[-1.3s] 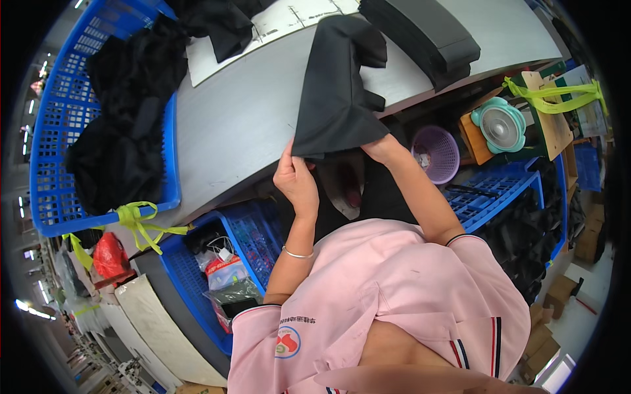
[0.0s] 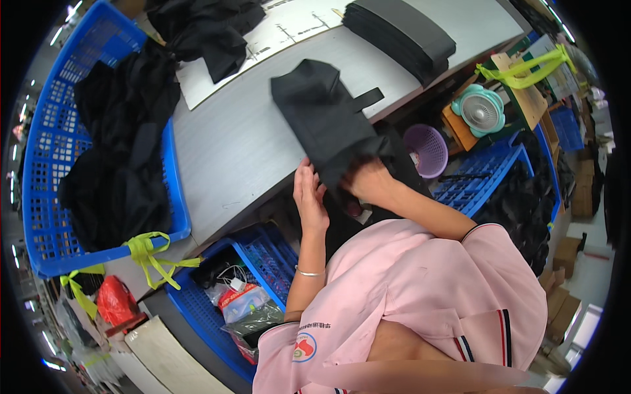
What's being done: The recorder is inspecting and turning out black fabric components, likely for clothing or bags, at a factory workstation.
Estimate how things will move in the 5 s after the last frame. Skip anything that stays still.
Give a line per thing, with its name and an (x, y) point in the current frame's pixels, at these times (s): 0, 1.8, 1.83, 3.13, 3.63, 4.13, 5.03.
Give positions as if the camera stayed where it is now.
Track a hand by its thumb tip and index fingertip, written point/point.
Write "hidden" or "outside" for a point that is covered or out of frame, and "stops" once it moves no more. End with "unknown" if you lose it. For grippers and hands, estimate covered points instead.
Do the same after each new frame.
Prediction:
black fabric sleeve with strap: (323, 116) (511, 310) (510, 308) hidden hidden hidden hidden
black fabric sleeve with strap: (219, 49) (219, 49) (219, 49) (219, 49) (327, 100) (396, 134) (396, 134)
left hand: (302, 170)/(307, 163) (539, 276)/(556, 258) (544, 275)/(559, 259) (217, 80)/(211, 76) (360, 137)/(368, 126) (413, 182)/(403, 156) (405, 194)/(380, 174)
right hand: (341, 186)/(342, 178) (506, 318)/(502, 322) (506, 318)/(499, 325) (427, 154)/(424, 139) (342, 140)/(332, 125) (349, 94)/(334, 91) (357, 89)/(338, 91)

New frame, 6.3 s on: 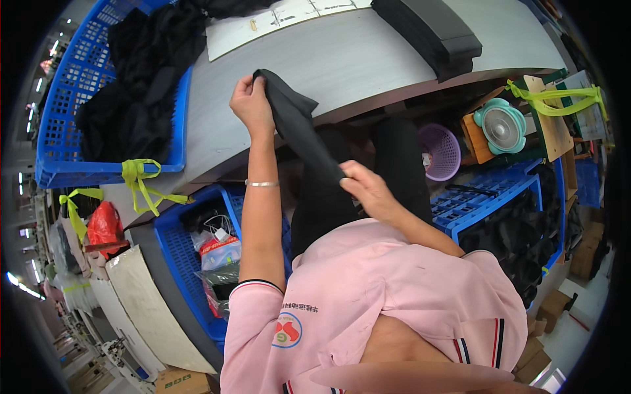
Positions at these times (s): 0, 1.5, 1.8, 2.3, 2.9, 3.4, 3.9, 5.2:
black fabric sleeve with strap: (299, 126) (391, 178) (327, 155) (300, 183) (322, 147) (316, 146) (311, 66) (318, 63)
left hand: (262, 78)/(261, 77) (391, 174)/(398, 169) (380, 175)/(388, 166) (314, 187)/(327, 174) (322, 154)/(334, 135) (313, 152)/(313, 131) (307, 132)/(308, 121) (305, 89)/(303, 84)
right hand: (341, 183)/(336, 180) (336, 161)/(337, 160) (362, 142)/(350, 132) (357, 143)/(343, 146) (366, 99)/(363, 75) (357, 144)/(354, 134) (362, 43)/(366, 28) (334, 92)/(340, 90)

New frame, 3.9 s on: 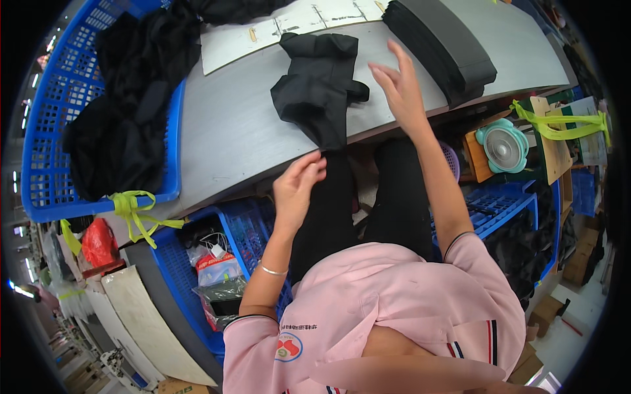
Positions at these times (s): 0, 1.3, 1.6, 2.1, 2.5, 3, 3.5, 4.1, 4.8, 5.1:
black fabric sleeve with strap: (317, 89) (324, 85) (323, 75) (321, 77) (329, 72) (330, 74) (330, 74) (330, 74) (341, 59) (366, 97)
dark gray rectangular panel: (454, 37) (454, 37) (454, 37) (454, 37) (448, 30) (425, 92) (402, 192) (353, 178) (368, 147) hidden
left hand: (311, 162)/(311, 148) (309, 111)/(307, 107) (308, 106)/(295, 102) (314, 106)/(302, 81) (317, 86)/(303, 74) (363, 137)/(376, 129) (373, 175)/(412, 168) (353, 161)/(366, 157) (333, 111)/(346, 93) (378, 173)/(391, 146)
right hand: (375, 67)/(380, 49) (340, 117)/(347, 115) (360, 99)/(363, 97) (365, 106)/(369, 101) (442, 51)/(454, 43) (411, 131)/(418, 133) (404, 227)/(405, 224) (385, 208)/(385, 180) (384, 166)/(381, 145) (372, 139)/(375, 125)

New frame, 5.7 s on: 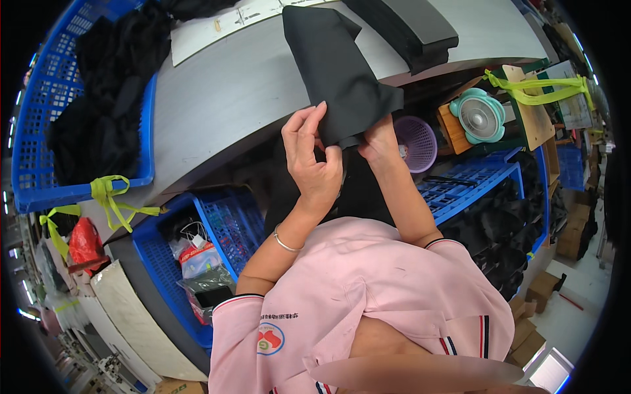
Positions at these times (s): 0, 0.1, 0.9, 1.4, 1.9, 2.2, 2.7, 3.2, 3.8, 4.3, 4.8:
black fabric sleeve with strap: (337, 79) (334, 82) (334, 71) (317, 71) (321, 70) (315, 71) (318, 90) (321, 135) (321, 150) (317, 158) (318, 161)
left hand: (326, 140)/(323, 103) (325, 142)/(325, 106) (315, 142)/(307, 109) (295, 143)/(288, 115) (300, 140)/(293, 119) (308, 137)/(310, 132) (300, 158)/(298, 134) (286, 138)/(296, 132) (284, 148)/(302, 144) (313, 161)/(309, 150) (300, 158)/(302, 152)
right hand: (360, 90)/(352, 82) (359, 92)/(351, 84) (346, 95)/(346, 82) (321, 107)/(321, 93) (311, 128)/(308, 110) (304, 131)/(300, 114) (320, 153)/(313, 139) (363, 126)/(361, 116) (353, 142)/(349, 147) (336, 144)/(353, 143) (333, 146)/(350, 148)

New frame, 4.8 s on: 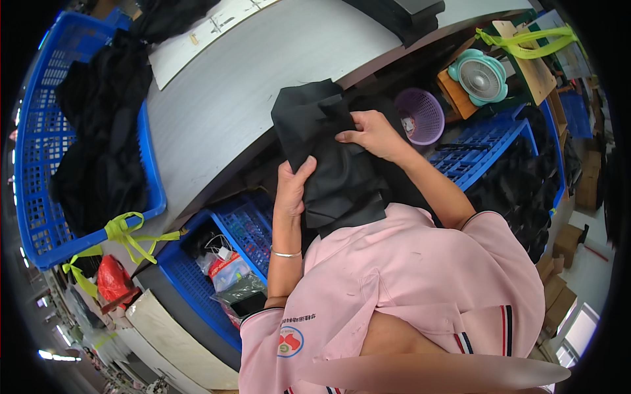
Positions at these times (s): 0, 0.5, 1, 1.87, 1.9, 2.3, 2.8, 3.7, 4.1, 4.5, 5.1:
black fabric sleeve with strap: (327, 156) (327, 148) (352, 142) (528, 268) (526, 268) hidden hidden hidden hidden hidden hidden
black fabric sleeve with strap: hidden hidden hidden hidden hidden hidden (119, 144) (284, 108) (306, 70) (325, 77) (395, 110)
left hand: (308, 156)/(310, 148) (303, 149)/(301, 133) (344, 175)/(338, 159) (337, 173)/(337, 168) (338, 173)/(337, 168) (322, 165)/(322, 158) (151, 134)/(137, 131) (256, 131)/(261, 107) (318, 132)/(287, 87) (358, 114)/(364, 99) (392, 166)/(397, 149)
right hand: (340, 137)/(358, 135) (367, 144)/(351, 138) (385, 139)/(382, 124) (530, 280)/(530, 279) (529, 280)/(530, 285) (469, 172)/(477, 162) (382, 151)/(382, 136) (320, 112)/(316, 94) (348, 96)/(346, 73) (350, 128)/(346, 114) (360, 69)/(347, 65)

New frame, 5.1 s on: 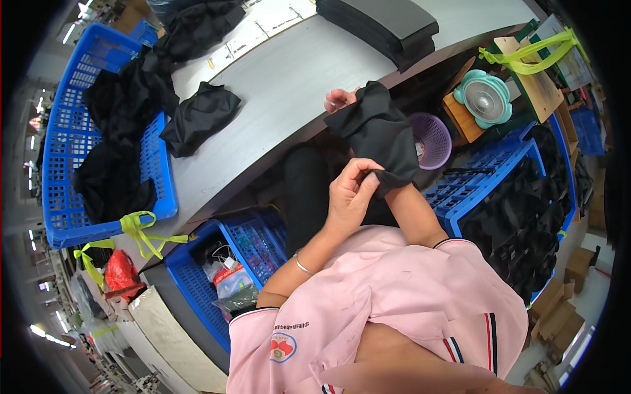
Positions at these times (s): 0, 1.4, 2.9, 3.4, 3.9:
black fabric sleeve with strap: (380, 133) (334, 125) (336, 189) (300, 188) (307, 179)
left hand: (378, 186)/(382, 170) (294, 105)/(304, 111) (339, 147)/(342, 124) (310, 153)/(295, 128) (309, 157)/(325, 141)
right hand: (351, 95)/(340, 92) (316, 123)/(311, 118) (316, 220)/(314, 225) (333, 161)/(328, 161) (343, 115)/(331, 107)

